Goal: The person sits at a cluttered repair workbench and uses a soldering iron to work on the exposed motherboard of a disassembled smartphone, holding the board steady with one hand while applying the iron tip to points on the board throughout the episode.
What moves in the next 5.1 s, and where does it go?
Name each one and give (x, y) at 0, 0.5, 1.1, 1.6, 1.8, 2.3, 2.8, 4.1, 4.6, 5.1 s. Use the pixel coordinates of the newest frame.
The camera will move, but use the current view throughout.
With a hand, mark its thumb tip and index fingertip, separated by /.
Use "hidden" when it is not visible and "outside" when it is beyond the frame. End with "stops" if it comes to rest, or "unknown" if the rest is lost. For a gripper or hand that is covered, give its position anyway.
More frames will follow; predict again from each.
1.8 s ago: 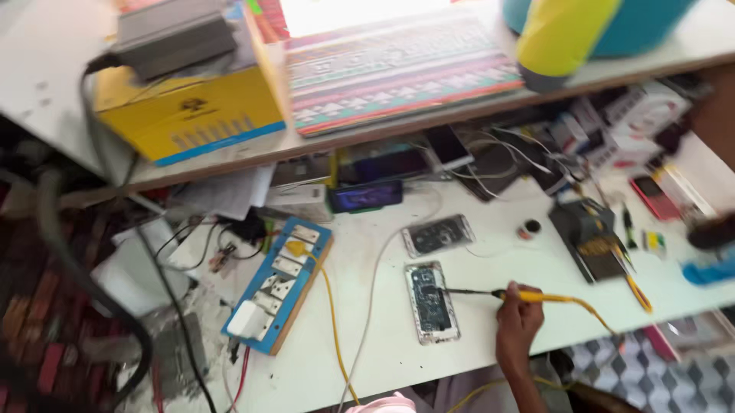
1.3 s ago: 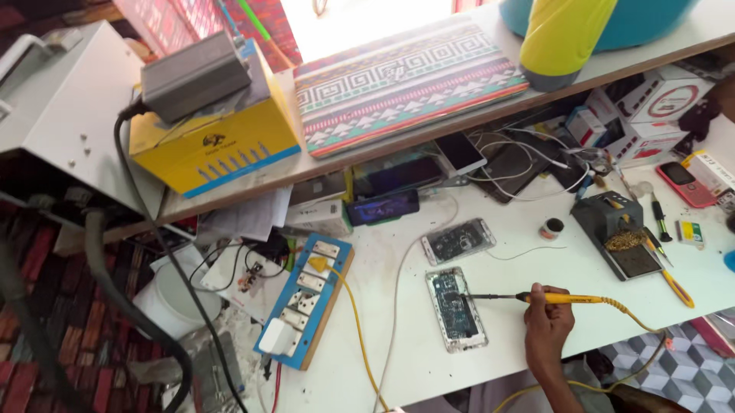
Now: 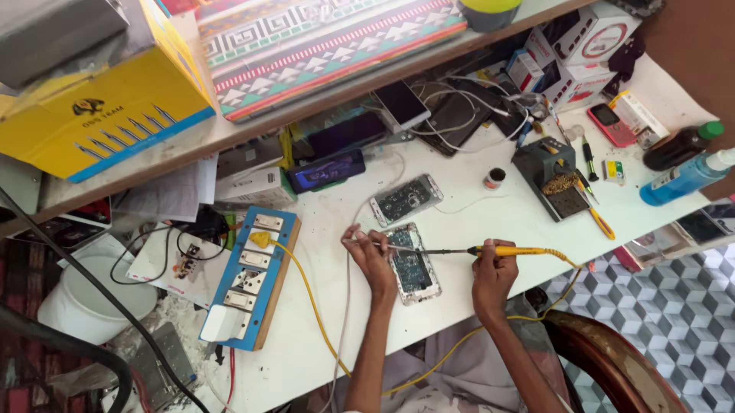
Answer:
left hand: (356, 230)/(359, 224) (360, 232)/(360, 225) (363, 240)/(361, 235) (368, 244)/(370, 242) (369, 246)/(371, 249) (375, 248)/(378, 250) (375, 247)/(381, 249) (368, 243)/(373, 239) (372, 236)/(376, 238) (369, 236)/(374, 237)

